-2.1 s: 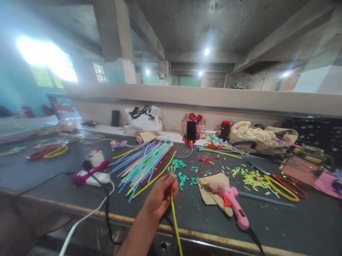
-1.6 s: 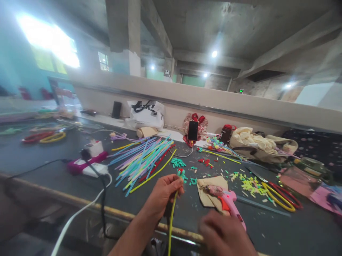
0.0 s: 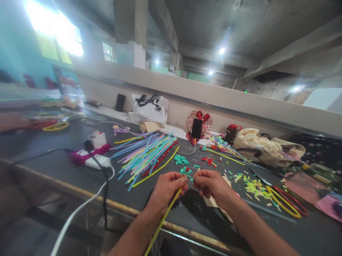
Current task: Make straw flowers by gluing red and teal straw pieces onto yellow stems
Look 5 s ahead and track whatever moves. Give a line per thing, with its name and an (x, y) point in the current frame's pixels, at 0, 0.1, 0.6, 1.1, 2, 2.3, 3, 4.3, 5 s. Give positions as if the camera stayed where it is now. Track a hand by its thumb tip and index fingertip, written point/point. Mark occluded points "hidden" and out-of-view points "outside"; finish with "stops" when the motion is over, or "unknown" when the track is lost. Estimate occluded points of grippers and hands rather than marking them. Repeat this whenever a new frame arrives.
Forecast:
yellow stem with red and teal flower head: (165, 214) (166, 214) (166, 215) (193, 211) (189, 207) (187, 205) (193, 205) stops
pink hot glue gun: (237, 196) (237, 196) (235, 200) (235, 204) (267, 195) (245, 197) (230, 196) (226, 191) (227, 192)
left hand: (189, 178)/(185, 182) (188, 178)/(186, 182) (191, 181)/(187, 185) (213, 195)/(210, 198) (203, 179)/(200, 185) (196, 174)/(194, 179) stops
right hand: (194, 178)/(196, 183) (192, 179)/(194, 183) (194, 176)/(194, 181) (236, 214)/(240, 219) (262, 205)/(256, 197) (239, 205)/(232, 196) (222, 204)/(218, 197) (220, 203)/(218, 193) (221, 209)/(218, 198)

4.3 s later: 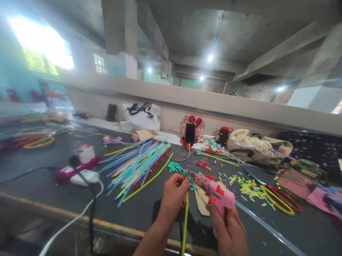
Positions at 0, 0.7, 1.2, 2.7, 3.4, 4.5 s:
yellow stem with red and teal flower head: (186, 213) (186, 213) (186, 212) (181, 213) (182, 224) (179, 230)
pink hot glue gun: (218, 196) (220, 197) (218, 197) (229, 209) hidden (238, 224)
left hand: (188, 179)/(187, 185) (189, 180)/(187, 186) (189, 180)/(187, 185) (192, 181)/(189, 189) (201, 193)/(197, 200) (203, 210)/(202, 213)
right hand: (212, 210)/(212, 199) (215, 216)/(213, 204) (215, 216)/(213, 202) (231, 212)/(233, 212) (206, 197)/(202, 197) (212, 203)/(214, 208)

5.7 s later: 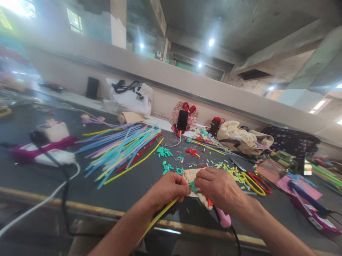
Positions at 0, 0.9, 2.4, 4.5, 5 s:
yellow stem with red and teal flower head: (163, 212) (162, 211) (177, 189) (168, 205) (176, 208)
left hand: (190, 193)/(187, 195) (192, 184)/(187, 188) (183, 171)/(184, 169) (173, 180)/(170, 180) (174, 181)/(176, 180)
right hand: (199, 185)/(202, 192) (204, 180)/(197, 180) (187, 177)/(187, 172) (171, 209)/(168, 205) (176, 192)/(173, 203)

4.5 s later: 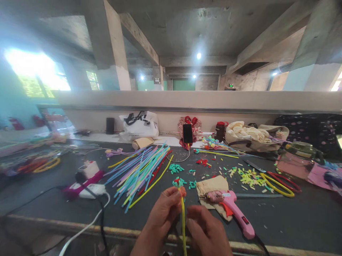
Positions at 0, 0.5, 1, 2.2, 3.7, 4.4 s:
yellow stem with red and teal flower head: (183, 218) (191, 219) (204, 216) (209, 220) (179, 220) (187, 220)
left hand: (183, 193)/(183, 193) (185, 193)/(187, 192) (186, 193)/(191, 195) unknown
right hand: (187, 221)/(185, 218) (188, 204)/(189, 215) (203, 196)/(202, 205) (206, 205)/(206, 216) (192, 176)/(190, 177) (190, 181)/(187, 183)

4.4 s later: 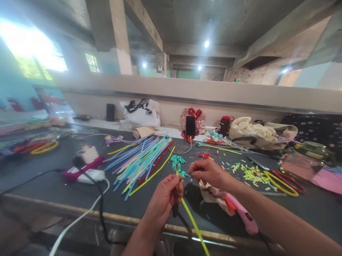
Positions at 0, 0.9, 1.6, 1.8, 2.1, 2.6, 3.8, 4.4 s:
yellow stem with red and teal flower head: (189, 213) (187, 217) (184, 214) (184, 215) (184, 215) (184, 215) (220, 220) (205, 218)
pink hot glue gun: (232, 202) (232, 202) (232, 202) (232, 202) (232, 202) (232, 202) (238, 198) (266, 172)
small teal straw piece: (190, 176) (186, 185) (187, 184) (188, 187) (189, 185) (188, 186) hidden hidden
left hand: (182, 178)/(182, 181) (186, 186)/(186, 189) (187, 187)/(185, 191) (188, 189)/(187, 193) (187, 185)/(187, 192) (188, 186)/(188, 195) (220, 220)/(226, 230) (221, 204)/(219, 212)
right hand: (193, 174)/(190, 176) (187, 184)/(190, 188) (192, 184)/(190, 188) (190, 186)/(191, 188) (191, 185)/(194, 189) (189, 185)/(193, 191) (235, 201)/(241, 212) (263, 181)/(260, 183)

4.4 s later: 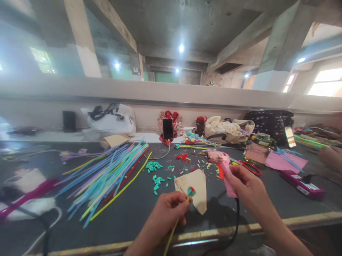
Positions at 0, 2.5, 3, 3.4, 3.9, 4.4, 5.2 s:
yellow stem with red and teal flower head: (176, 223) (168, 215) (168, 215) (168, 216) (170, 218) (166, 219) (162, 223)
pink hot glue gun: (224, 166) hidden hidden hidden (202, 189) (206, 192) hidden
left hand: (191, 204)/(190, 213) (166, 188)/(167, 197) (166, 188)/(167, 197) (165, 188)/(167, 197) (166, 188)/(167, 198) (166, 191)/(166, 202) (169, 197)/(166, 210)

